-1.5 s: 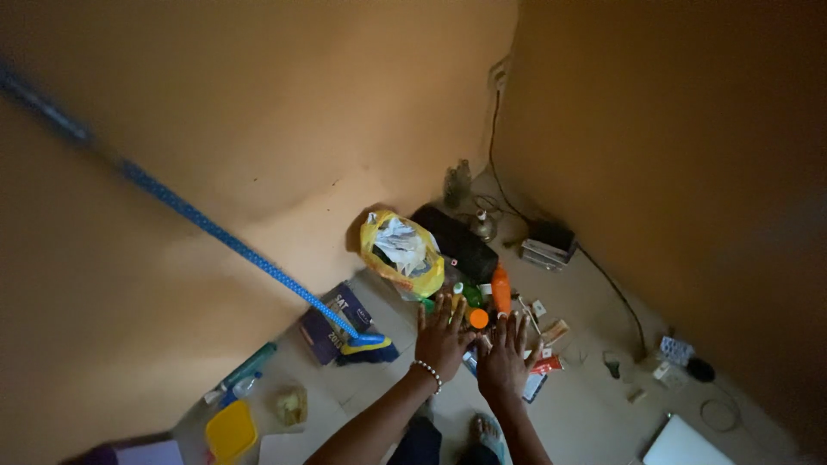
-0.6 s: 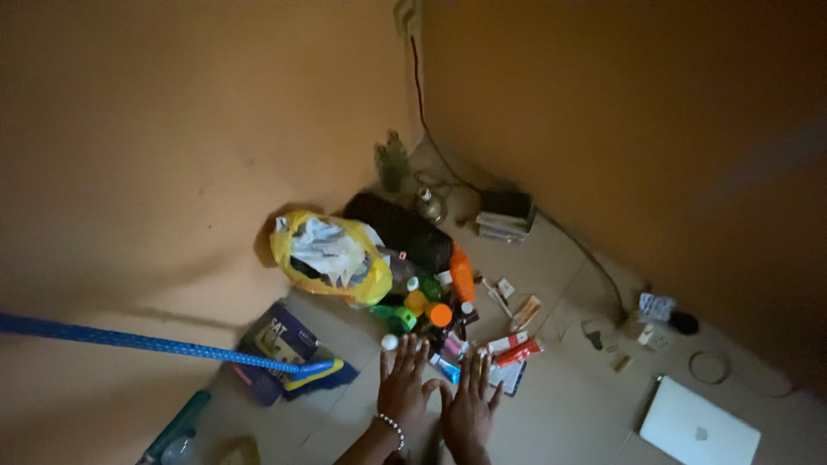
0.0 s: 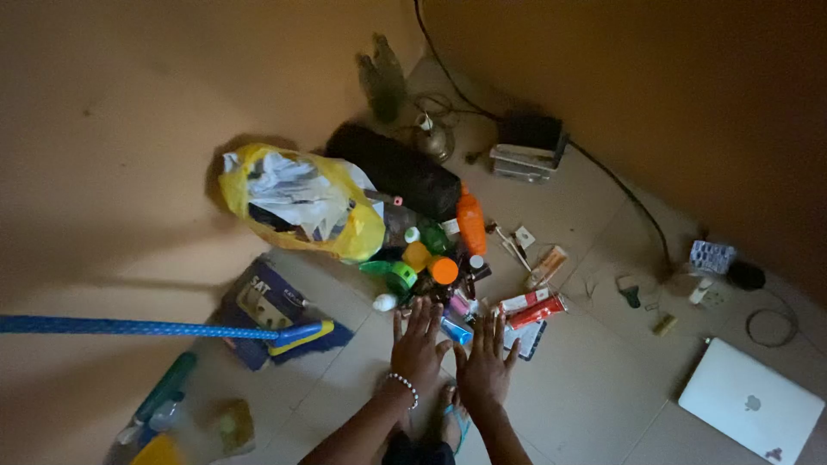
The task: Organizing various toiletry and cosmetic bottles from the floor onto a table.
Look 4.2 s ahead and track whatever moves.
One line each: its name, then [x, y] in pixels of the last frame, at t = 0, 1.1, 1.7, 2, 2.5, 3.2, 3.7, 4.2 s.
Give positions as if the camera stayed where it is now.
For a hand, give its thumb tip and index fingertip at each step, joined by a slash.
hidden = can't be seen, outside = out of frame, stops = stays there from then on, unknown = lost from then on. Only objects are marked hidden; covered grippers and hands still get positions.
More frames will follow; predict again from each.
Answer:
green leaf-shaped gel bottle: [375, 267] [375, 267] [398, 271] [417, 285] [453, 309] [454, 321] [452, 321] [452, 333]
white spray bottle: [384, 302] [384, 302] [384, 302] [384, 302] [384, 302] [393, 294] [388, 291] [399, 317]
left hand: [450, 342]/[437, 304] [380, 281]/[369, 268] [380, 282]/[379, 271] [397, 301]/[398, 282] [441, 312]/[445, 290] [389, 306]/[390, 284] [381, 297]/[382, 285] [388, 314]/[389, 302]
right hand: [457, 344]/[483, 316] [440, 309]/[461, 284] [440, 306]/[463, 285] [429, 316]/[452, 283] [440, 335]/[452, 310] [439, 344]/[449, 340] [438, 343]/[447, 341] [437, 355]/[446, 345]

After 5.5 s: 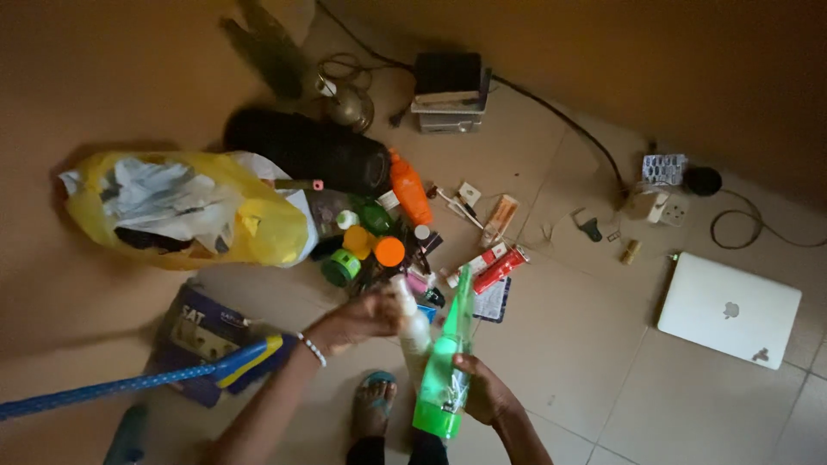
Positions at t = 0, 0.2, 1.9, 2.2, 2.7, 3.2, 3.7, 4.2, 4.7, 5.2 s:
green leaf-shaped gel bottle: [447, 364] [458, 388] hidden outside outside outside hidden hidden hidden hidden
white spray bottle: [412, 325] [421, 349] outside outside hidden hidden hidden hidden hidden hidden
left hand: [398, 327]/[408, 296] [428, 386]/[444, 340] outside outside outside unknown
right hand: [455, 357]/[431, 355] [476, 378]/[446, 372] unknown

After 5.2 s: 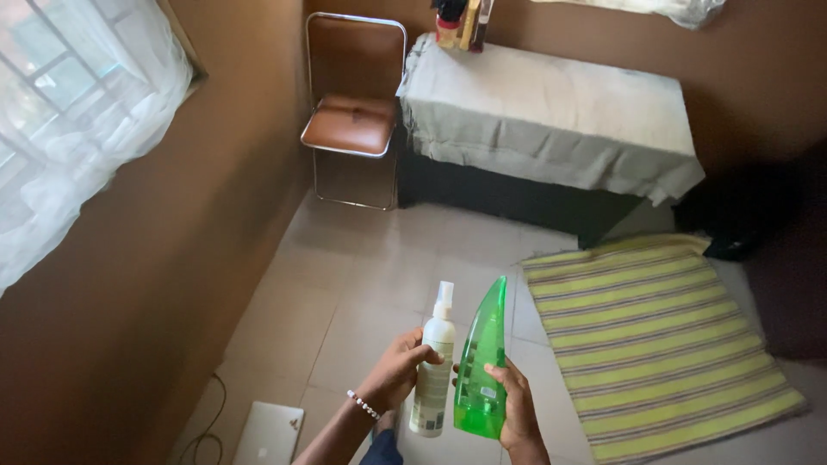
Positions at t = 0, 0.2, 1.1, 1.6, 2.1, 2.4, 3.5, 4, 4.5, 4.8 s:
green leaf-shaped gel bottle: [483, 362] [480, 327] [470, 227] [491, 176] [515, 109] [521, 96] [513, 59] [512, 46] [523, 32] [531, 21]
white spray bottle: [434, 366] [431, 330] [425, 219] [449, 169] [475, 111] [486, 89] [480, 53] [483, 40] [496, 25] [503, 18]
left hand: [437, 358]/[451, 337] [433, 326]/[446, 309] [425, 212]/[437, 205] [451, 161]/[459, 157] [478, 105]/[482, 102] [490, 82]/[492, 82] [482, 44]/[485, 46] [487, 31]/[490, 34] [499, 18]/[504, 19] [508, 11]/[511, 11]
right hand: [491, 368]/[475, 351] [486, 332]/[472, 319] [472, 228]/[466, 222] [493, 173]/[485, 173] [520, 105]/[508, 108] [528, 94]/[516, 100] [517, 58]/[512, 62] [516, 45]/[511, 50] [527, 30]/[523, 34] [534, 19]/[530, 24]

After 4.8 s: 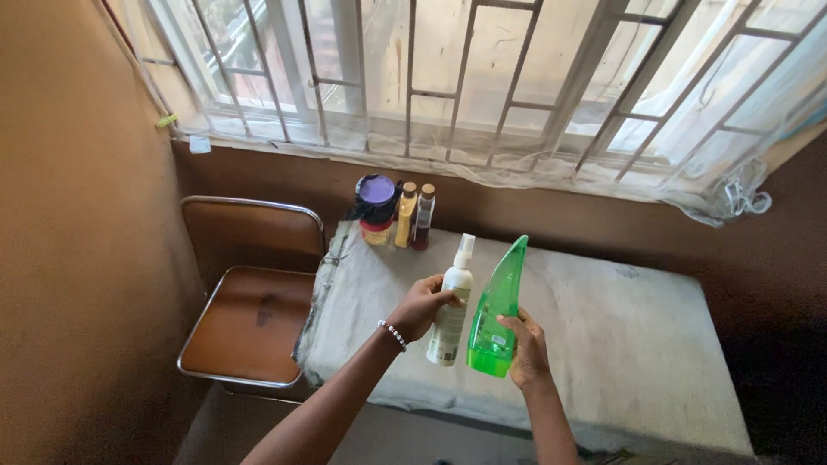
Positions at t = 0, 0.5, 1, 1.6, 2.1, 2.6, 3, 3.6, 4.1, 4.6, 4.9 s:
green leaf-shaped gel bottle: [498, 310] [514, 265] [498, 237] [486, 220] [486, 219] [485, 211] [482, 217] [480, 224] [481, 228] [484, 218] [473, 220]
white spray bottle: [451, 305] [462, 267] [460, 246] [457, 231] [461, 233] [466, 221] hidden hidden hidden hidden [456, 216]
left hand: [458, 300]/[464, 288] [472, 270]/[470, 253] [469, 255]/[462, 235] [462, 243]/[454, 226] [466, 248]/[452, 227] [470, 236]/[458, 215] [478, 215]/[473, 195] [474, 227]/[472, 213] [473, 229]/[472, 213] [472, 217]/[475, 194] [457, 253]/[460, 231]
right hand: [502, 319]/[496, 305] [511, 283]/[507, 272] [492, 262]/[495, 250] [475, 248]/[489, 236] [471, 247]/[489, 235] [471, 236]/[484, 229] [476, 238]/[481, 237] [456, 251]/[473, 243] [461, 254]/[473, 249] [461, 249]/[476, 240] [462, 288]/[484, 267]

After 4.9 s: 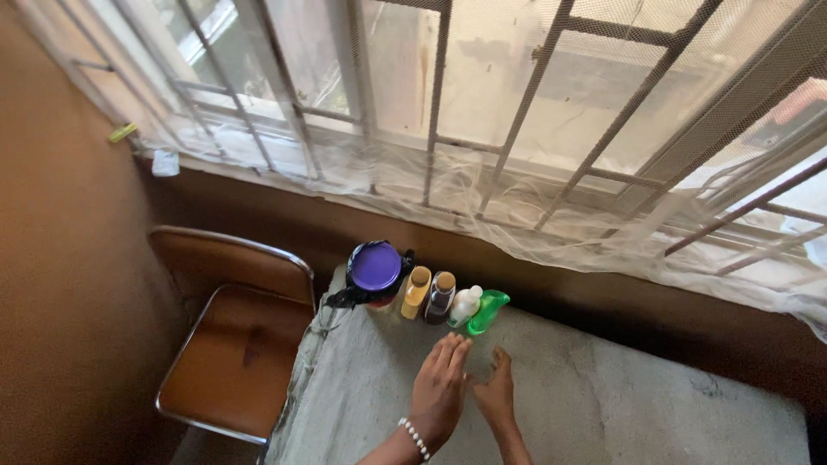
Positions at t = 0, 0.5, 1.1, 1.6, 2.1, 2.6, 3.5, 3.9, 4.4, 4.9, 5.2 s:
left hand: [457, 373]/[465, 342] [454, 417]/[436, 388] [429, 443]/[388, 409] outside/[332, 457] outside outside outside outside outside unknown
right hand: [466, 375]/[498, 346] [467, 388]/[490, 367] [450, 408]/[467, 370] [400, 429]/[424, 378] outside/[342, 417] outside outside outside outside outside outside

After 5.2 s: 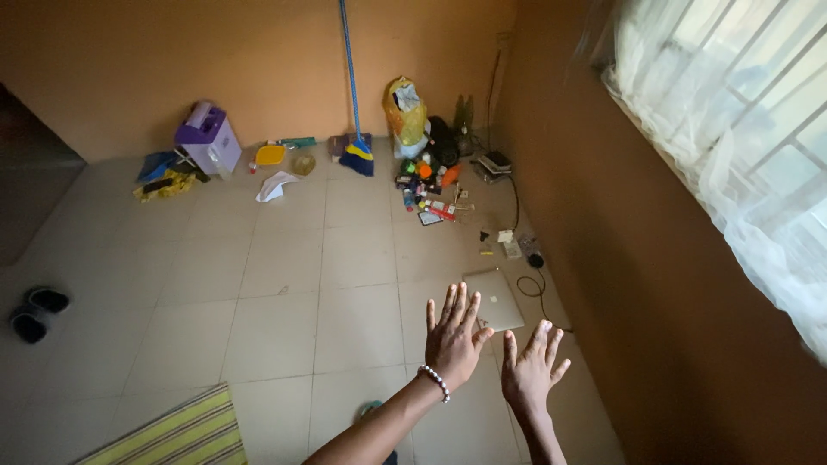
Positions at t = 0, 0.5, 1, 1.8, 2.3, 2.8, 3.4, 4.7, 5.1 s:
left hand: [490, 329]/[476, 292] [450, 268]/[436, 236] [410, 223]/[398, 196] [373, 195]/[359, 173] [375, 149]/[362, 129] [374, 135]/[362, 118] [370, 114]/[360, 97] [337, 64]/[329, 54] [342, 59]/[337, 50]
right hand: [509, 335]/[547, 324] [469, 277]/[505, 266] [430, 235]/[463, 222] [391, 201]/[420, 189] [394, 164]/[421, 154] [390, 147]/[416, 139] [386, 126]/[412, 120] [353, 79]/[374, 74] [357, 75]/[378, 69]

